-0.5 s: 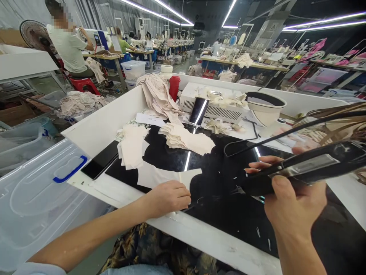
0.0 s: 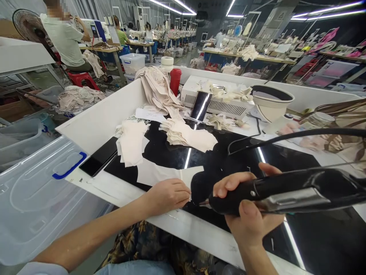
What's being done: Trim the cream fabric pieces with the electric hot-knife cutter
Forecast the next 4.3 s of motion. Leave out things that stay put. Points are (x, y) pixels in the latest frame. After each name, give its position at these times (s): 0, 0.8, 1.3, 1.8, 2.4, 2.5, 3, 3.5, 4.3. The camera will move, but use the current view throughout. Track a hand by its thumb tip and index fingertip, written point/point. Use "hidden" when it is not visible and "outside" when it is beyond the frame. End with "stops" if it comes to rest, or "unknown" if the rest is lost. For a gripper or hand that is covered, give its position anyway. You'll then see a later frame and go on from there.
black electric hot-knife cutter: (289, 192) (269, 189) (268, 189) (269, 189) (267, 187) (267, 185) (266, 184) (264, 187) (259, 185)
left hand: (192, 198)/(192, 200) (193, 198)/(193, 198) (189, 192)/(190, 195) (186, 195)/(191, 198) stops
right hand: (240, 194)/(263, 166) (223, 189)/(244, 168) (221, 189)/(244, 167) (220, 188)/(242, 168) (221, 187)/(242, 169) (222, 185)/(244, 167) (222, 184)/(243, 167) (220, 184)/(241, 168) (218, 182)/(240, 167)

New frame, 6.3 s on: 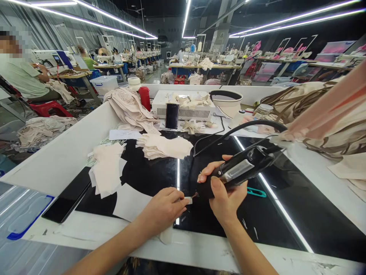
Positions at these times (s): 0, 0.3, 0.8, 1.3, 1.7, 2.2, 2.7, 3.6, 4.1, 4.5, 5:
black electric hot-knife cutter: (238, 171) (239, 170) (236, 171) (236, 172) (235, 172) (239, 176) (242, 182) (231, 177) (239, 180) (241, 180) (238, 185)
left hand: (186, 206)/(190, 201) (185, 206)/(190, 202) (185, 206)/(190, 202) (185, 207)/(190, 202) (185, 207)/(190, 203) (185, 207)/(190, 202) (178, 210)/(182, 212) (177, 214)/(183, 214) stops
right hand: (209, 174)/(224, 159) (210, 173)/(225, 159) (209, 175)/(223, 160) (208, 175)/(224, 161) (207, 175)/(222, 161) (209, 178)/(224, 165) (210, 185)/(227, 171) (201, 181)/(216, 167) (208, 181)/(223, 168) (209, 182)/(225, 169) (207, 188)/(220, 173)

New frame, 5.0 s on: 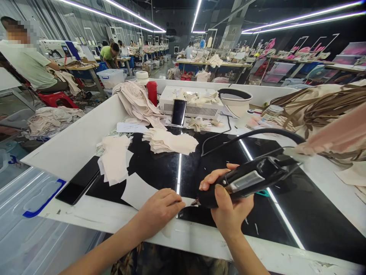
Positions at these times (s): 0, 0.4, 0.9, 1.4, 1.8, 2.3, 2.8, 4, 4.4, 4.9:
black electric hot-knife cutter: (246, 180) (252, 181) (256, 194) (255, 193) (257, 198) (258, 207) (260, 190) (239, 184) (233, 181) (225, 174)
cream fabric piece: (146, 195) (147, 194) (149, 194) (158, 183) (158, 183) (162, 188) (163, 191) (160, 189) stops
left hand: (180, 207)/(186, 206) (178, 207)/(185, 205) (172, 207)/(181, 205) (180, 197)/(187, 199) (177, 200)/(183, 205) (184, 223)/(186, 209) (180, 230)/(186, 212) (175, 225)/(186, 210) stops
right hand: (214, 181)/(229, 167) (217, 181)/(233, 170) (216, 191)/(239, 178) (216, 188)/(242, 178) (216, 193)/(239, 181) (213, 203)/(234, 188) (221, 189)/(239, 175) (206, 185)/(223, 171) (205, 181)/(221, 170) (197, 175)/(214, 166)

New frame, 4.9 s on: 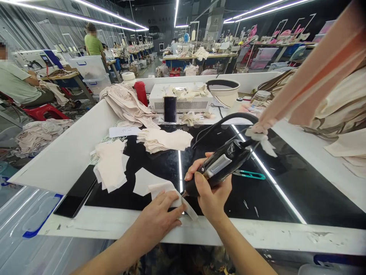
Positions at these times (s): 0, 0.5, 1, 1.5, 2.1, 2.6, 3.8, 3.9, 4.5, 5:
black electric hot-knife cutter: (218, 165) (211, 161) (207, 161) (228, 161) (252, 177) (248, 181) (241, 170) (240, 170) (230, 166) (230, 169)
cream fabric piece: (160, 186) (161, 187) (159, 190) (173, 189) (174, 188) (172, 188) (170, 188) (170, 187) (171, 186) (171, 191)
left hand: (179, 221)/(186, 206) (180, 221)/(186, 206) (187, 222)/(188, 206) (166, 196)/(172, 195) (176, 200)/(180, 199) (188, 208)/(193, 208) (182, 208)/(191, 207) (181, 209)/(190, 207) (182, 208)/(191, 207) (185, 219)/(188, 205)
right hand: (192, 170)/(207, 158) (188, 165)/(202, 155) (186, 164)/(197, 154) (203, 165)/(215, 153) (220, 181)/(232, 164) (217, 186)/(229, 167) (212, 177)/(225, 160) (209, 176)/(222, 160) (203, 170)/(217, 156) (201, 175)/(214, 160)

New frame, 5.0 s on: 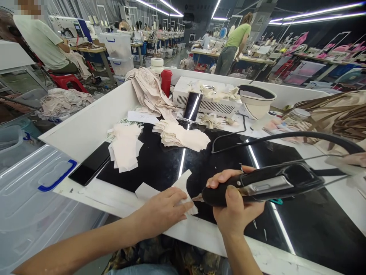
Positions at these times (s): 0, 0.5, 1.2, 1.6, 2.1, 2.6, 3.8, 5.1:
black electric hot-knife cutter: (263, 184) (264, 187) (256, 175) (252, 174) (249, 177) (248, 177) (233, 164) (275, 161)
cream fabric piece: (178, 186) (182, 201) (181, 199) (184, 196) (177, 206) (176, 205) (177, 204) (182, 176)
left hand: (186, 217)/(193, 204) (181, 207)/(187, 200) (182, 207)/(187, 200) (187, 224)/(189, 203) (180, 195)/(183, 193) (176, 197)/(182, 195) (176, 196)/(183, 195) (183, 160)/(186, 156)
right hand: (225, 181)/(243, 170) (224, 182)/(243, 170) (220, 171)/(238, 161) (216, 171)/(233, 161) (214, 175)/(233, 164) (216, 175)/(233, 163) (204, 161)/(221, 153) (189, 185)/(199, 185)

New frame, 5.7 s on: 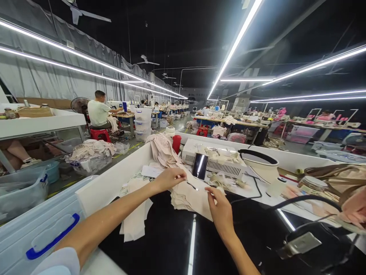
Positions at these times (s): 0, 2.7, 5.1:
left hand: (184, 180)/(186, 181) (178, 242)/(167, 249) outside
right hand: (209, 193)/(204, 190) (189, 270)/outside unknown

